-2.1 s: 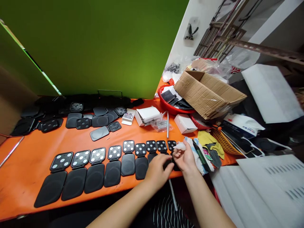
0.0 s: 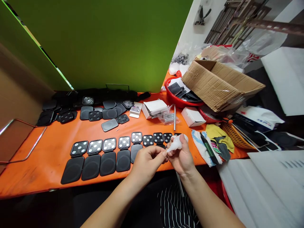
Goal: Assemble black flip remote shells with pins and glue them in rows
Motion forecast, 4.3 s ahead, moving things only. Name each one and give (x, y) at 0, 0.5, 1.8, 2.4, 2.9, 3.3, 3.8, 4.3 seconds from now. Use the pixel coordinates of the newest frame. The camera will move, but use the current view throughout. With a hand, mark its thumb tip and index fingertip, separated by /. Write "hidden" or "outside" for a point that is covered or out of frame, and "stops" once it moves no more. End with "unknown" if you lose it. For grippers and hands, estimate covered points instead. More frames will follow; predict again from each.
small white glue bottle: (176, 144) (174, 143) (167, 144) (170, 143) (168, 142) (162, 144) (161, 145) (163, 143)
left hand: (167, 152)/(168, 158) (166, 152)/(168, 157) (158, 149)/(158, 156) (161, 148)/(160, 156) (154, 148)/(154, 153) (151, 150)/(148, 154) (149, 152)/(149, 154) (152, 149)/(152, 151)
right hand: (183, 133)/(172, 140) (180, 132)/(170, 139) (173, 132)/(164, 139) (177, 133)/(167, 138) (171, 136)/(162, 139) (167, 137)/(158, 140) stops

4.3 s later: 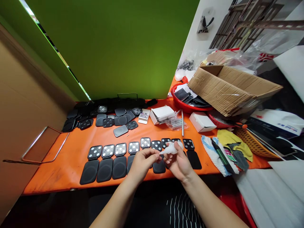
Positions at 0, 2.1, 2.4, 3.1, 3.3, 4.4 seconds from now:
small white glue bottle: (171, 148) (182, 145) (181, 145) (168, 150) (169, 150) (204, 141)
right hand: (175, 141)/(168, 145) (181, 138)/(179, 144) (180, 138)/(178, 144) (167, 142)/(163, 149) (167, 142)/(163, 150) (207, 135)/(204, 142)

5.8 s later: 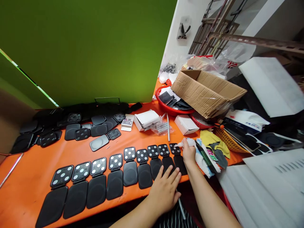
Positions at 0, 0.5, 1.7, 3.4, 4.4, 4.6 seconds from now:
small white glue bottle: (188, 143) (187, 143) (187, 143) (187, 145) (185, 145) (176, 146)
right hand: (184, 139)/(180, 144) (184, 139)/(180, 144) (184, 139)/(181, 144) (184, 141)/(182, 146) (181, 140)/(178, 146) (172, 141)/(171, 148)

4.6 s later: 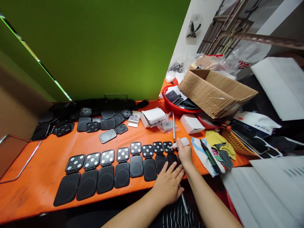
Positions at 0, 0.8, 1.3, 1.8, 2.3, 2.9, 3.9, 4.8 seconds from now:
small white glue bottle: (182, 143) (180, 140) (182, 140) (168, 142) (166, 139) (157, 143) (150, 140) (144, 139)
right hand: (178, 138)/(176, 145) (177, 136)/(174, 143) (178, 134)/(174, 142) (163, 139)/(163, 146) (162, 136)/(161, 143) (151, 142)/(152, 148) (144, 138)/(146, 146) (137, 138)/(138, 145)

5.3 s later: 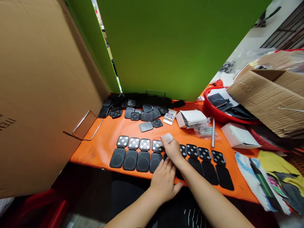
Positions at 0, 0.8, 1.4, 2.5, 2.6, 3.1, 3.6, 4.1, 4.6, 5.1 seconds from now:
small white glue bottle: (168, 138) (164, 133) (155, 132) (143, 132) (143, 131) (138, 130) (132, 130) (140, 126) (229, 146) (229, 143)
left hand: (184, 184)/(178, 162) (174, 177)/(173, 161) (157, 164)/(160, 161) (142, 156)/(142, 162) (142, 156)/(142, 162) (136, 155)/(136, 162) (132, 153)/(131, 162) (133, 153)/(131, 162) (137, 154)/(136, 156) (175, 177)/(176, 181)
right hand: (161, 136)/(164, 144) (158, 130)/(158, 140) (147, 131)/(148, 139) (135, 131)/(137, 139) (135, 130)/(136, 138) (129, 129)/(130, 138) (123, 130)/(125, 136) (137, 120)/(134, 129) (228, 142)/(228, 142) unknown

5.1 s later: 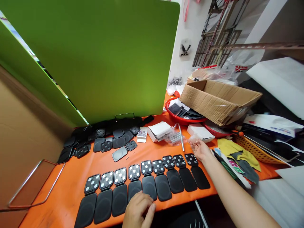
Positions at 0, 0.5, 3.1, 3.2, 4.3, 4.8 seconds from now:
open brown cardboard box: (218, 101) (218, 101) (212, 102) (212, 102) hidden (142, 125)
left hand: (152, 204)/(154, 209) (154, 203)/(157, 198) unknown

